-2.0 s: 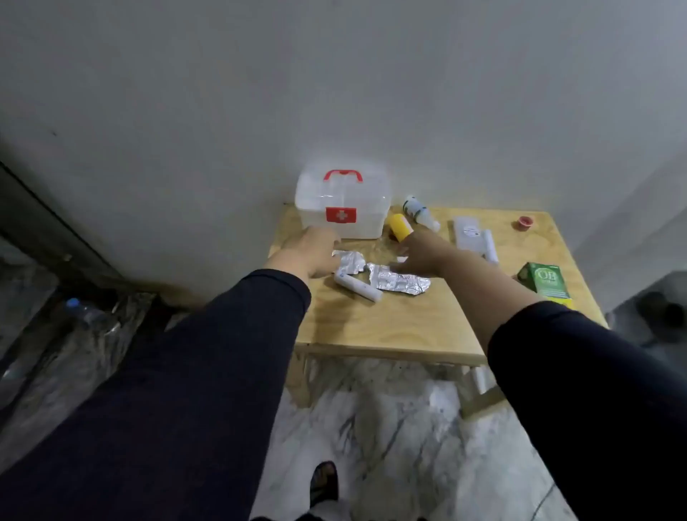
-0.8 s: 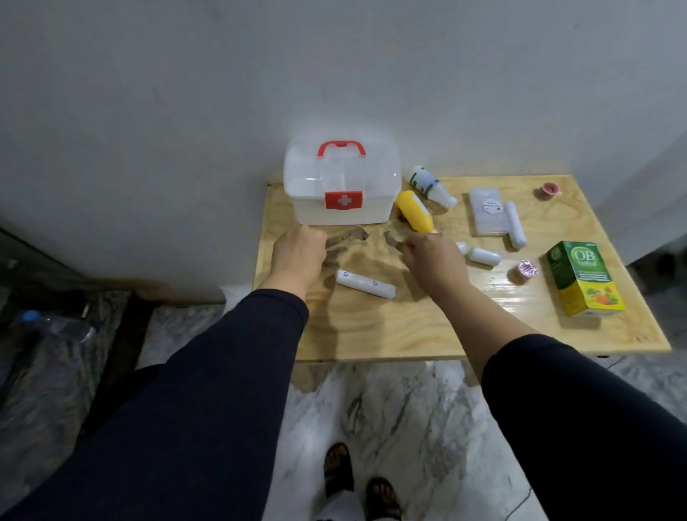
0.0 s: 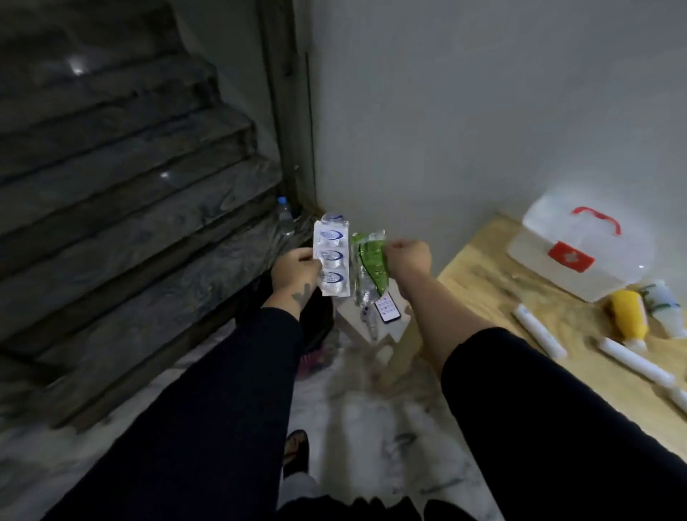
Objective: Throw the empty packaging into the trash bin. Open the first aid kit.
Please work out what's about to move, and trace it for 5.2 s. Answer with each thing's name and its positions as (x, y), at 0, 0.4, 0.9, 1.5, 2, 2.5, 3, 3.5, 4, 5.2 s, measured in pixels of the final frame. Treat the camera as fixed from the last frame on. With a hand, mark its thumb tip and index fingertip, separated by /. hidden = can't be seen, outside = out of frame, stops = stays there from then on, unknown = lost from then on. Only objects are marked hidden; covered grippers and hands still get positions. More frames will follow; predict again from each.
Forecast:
silver blister strip: (333, 256) (245, 251) (253, 285) hidden hidden hidden hidden hidden hidden hidden
green and silver foil wrapper: (370, 265) (276, 259) (279, 294) hidden hidden hidden hidden hidden hidden hidden
left hand: (318, 261)/(323, 257) (229, 257)/(228, 243) (253, 296)/(244, 289) (268, 284)/(269, 278) (370, 221)/(376, 214) (543, 245)/(560, 221) (546, 249)/(575, 218) (537, 247)/(571, 219) (552, 241)/(579, 209) (617, 158)/(622, 140)
right hand: (385, 248)/(380, 249) (283, 245)/(284, 236) (297, 283)/(303, 280) (288, 276)/(296, 270) (386, 224)/(402, 218) (575, 254)/(595, 237) (564, 263)/(588, 228) (571, 267)/(582, 237) (590, 248)/(592, 224) (585, 272)/(638, 274)

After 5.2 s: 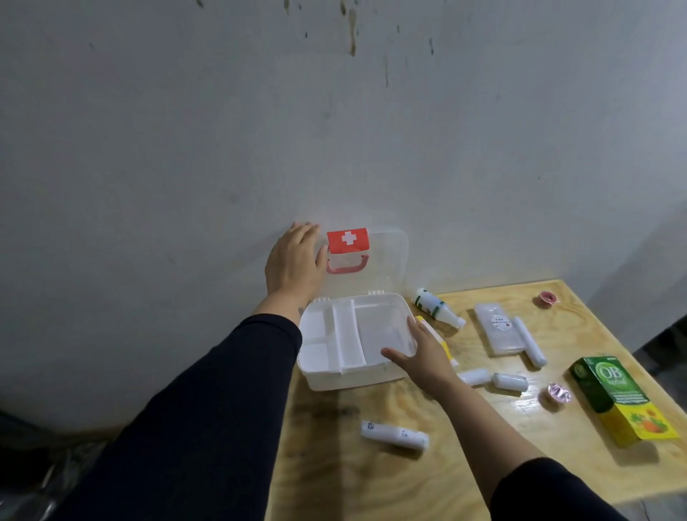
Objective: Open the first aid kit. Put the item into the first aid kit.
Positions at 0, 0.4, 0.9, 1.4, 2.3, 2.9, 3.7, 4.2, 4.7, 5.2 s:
green and yellow medicine box: (622, 400) (622, 400) (622, 400) (609, 392) (529, 310) (388, 321) (366, 339) (369, 345) stops
left hand: (322, 242)/(313, 222) (333, 248)/(321, 218) (498, 323)/(499, 290) (604, 392)/(595, 357) (478, 359)/(468, 333) (361, 370)/(339, 321) (362, 368)/(338, 335) (472, 320)/(450, 295) (497, 341)/(475, 317) (491, 341)/(468, 319)
right hand: (381, 348)/(410, 312) (390, 341)/(413, 308) (543, 354)/(558, 337) (627, 425)/(652, 403) (570, 334)/(567, 303) (404, 325)/(397, 298) (377, 333)/(364, 316) (500, 311)/(494, 298) (499, 338)/(508, 327) (498, 337)/(505, 324)

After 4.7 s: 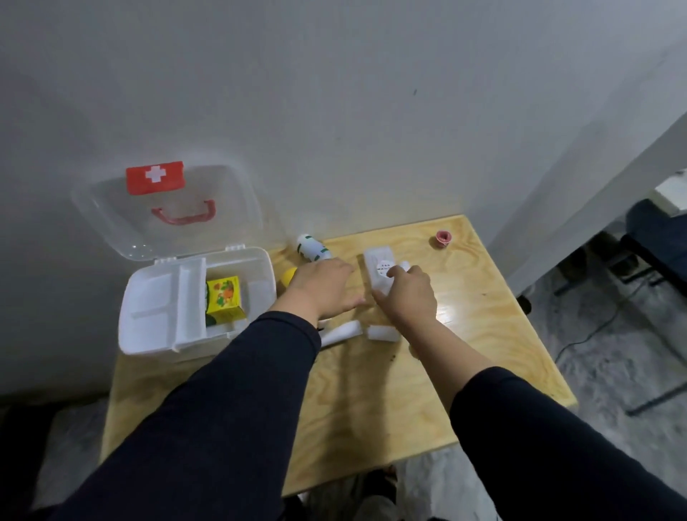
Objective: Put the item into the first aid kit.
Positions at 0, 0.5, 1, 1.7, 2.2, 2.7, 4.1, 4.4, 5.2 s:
clear flat plastic pack: (381, 269) (379, 266) (339, 229) (214, 289) (215, 299) (206, 304) stops
yellow bottle with white cap: (289, 277) (289, 277) (289, 277) (289, 277) (289, 277) (289, 277) (257, 235) (231, 264) (247, 290)
left hand: (366, 294)/(352, 266) (358, 295)/(342, 269) (294, 276)/(274, 242) (199, 340)/(174, 310) (198, 341)/(175, 307) (197, 337)/(175, 296) stops
right hand: (377, 288)/(391, 274) (375, 287)/(387, 271) (347, 237)/(350, 212) (231, 298)/(225, 274) (232, 302)/(219, 283) (262, 268)/(253, 255) (261, 205)/(259, 183) (229, 238)/(226, 217) (243, 269)/(237, 253)

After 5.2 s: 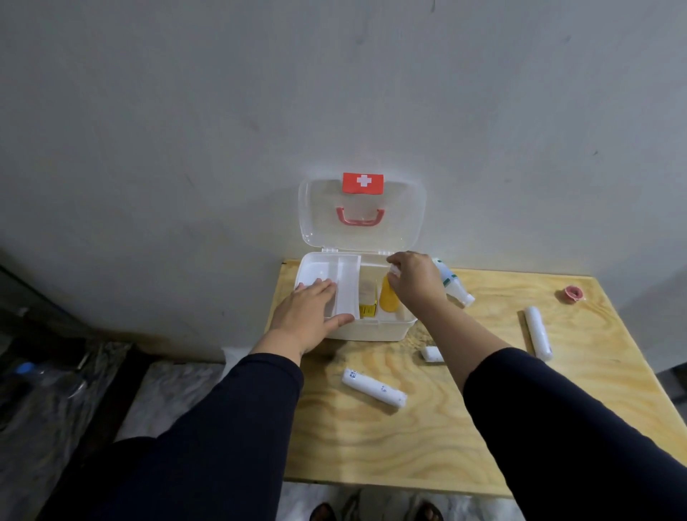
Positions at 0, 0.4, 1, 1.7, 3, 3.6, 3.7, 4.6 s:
white bottle with green label: (453, 283) (453, 283) (453, 283) (469, 264) (401, 299) stops
long white gauze roll: (434, 353) (434, 353) (434, 353) (434, 353) (434, 353) (434, 353) (434, 353) (407, 358)
left hand: (353, 314)/(334, 277) (378, 281)/(359, 255) (464, 283)/(451, 270) (472, 285)/(454, 273) (375, 318)/(356, 280) (379, 308)/(363, 279) (386, 309)/(370, 282) (372, 314)/(353, 276)
right hand: (397, 271)/(390, 258) (417, 265)/(418, 251) (470, 284)/(469, 268) (481, 261)/(476, 250) (402, 291)/(400, 273) (408, 294)/(409, 273) (422, 297)/(424, 278) (404, 365)/(402, 350)

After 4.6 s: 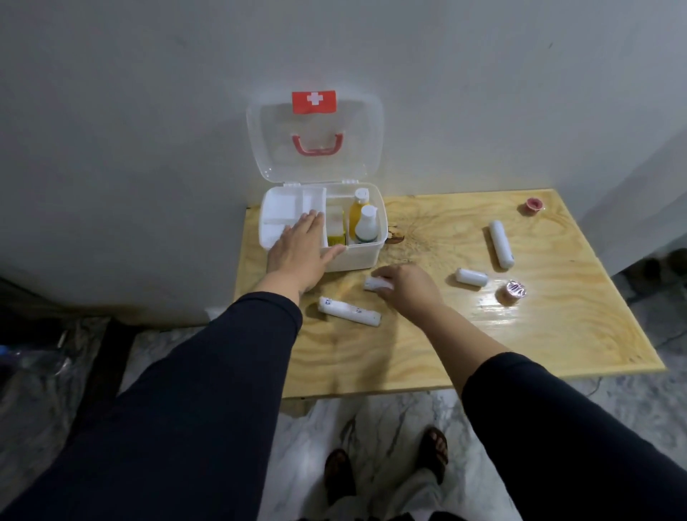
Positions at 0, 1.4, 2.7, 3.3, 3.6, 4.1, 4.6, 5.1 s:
long white gauze roll with blue print: (350, 312) (323, 186) hidden (339, 237) stops
long white gauze roll: (380, 284) (341, 196) hidden (335, 221) stops
long white gauze roll: (501, 244) (501, 244) (501, 244) (506, 233) (487, 239) (468, 245) (413, 164) (277, 199)
short white gauze roll: (471, 277) (471, 277) (471, 277) (471, 277) (471, 277) (472, 263) (421, 186) (288, 219)
left hand: (339, 241)/(317, 206) (319, 241)/(293, 216) (399, 213)/(390, 191) (465, 240)/(451, 225) (460, 247)/(445, 231) (459, 258)/(445, 239) (391, 202)/(379, 184) (287, 244)/(257, 202)
right hand: (377, 287)/(374, 275) (321, 196)/(330, 181) (426, 211)/(419, 195) (509, 236)/(500, 232) (484, 249)/(481, 252) (465, 260)/(468, 258) (413, 188)/(416, 184) (280, 221)/(293, 215)

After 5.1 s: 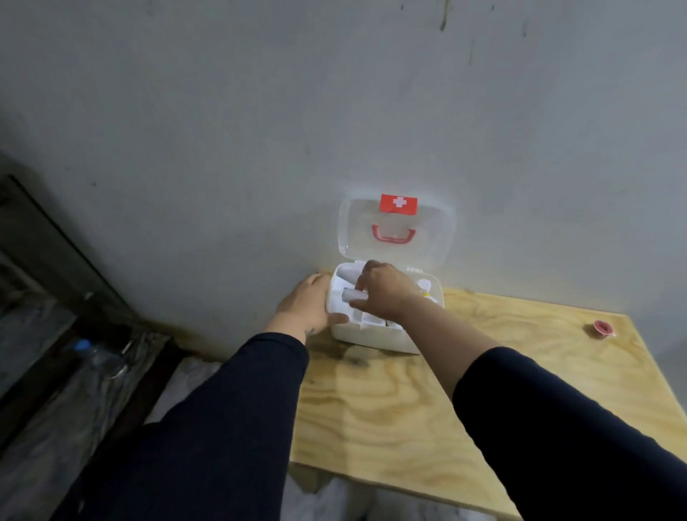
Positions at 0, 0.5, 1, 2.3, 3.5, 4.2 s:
long white gauze roll: (350, 275) (378, 277) (378, 301) stops
small red tape roll in shiny wrap: (574, 417) (574, 417) (574, 417) (579, 402) (574, 303) (379, 268)
small red tape roll: (603, 329) (603, 329) (603, 329) (603, 329) (580, 297) (382, 260)
left hand: (349, 315)/(331, 273) (357, 315)/(345, 275) (368, 297)/(365, 264) (560, 380)/(545, 352) (539, 319)/(533, 298) (368, 299)/(354, 261)
right hand: (349, 295)/(359, 291) (377, 288)/(369, 279) (385, 284)/(384, 279) (572, 396)/(568, 387) (574, 300)/(565, 290) (373, 269)/(371, 256)

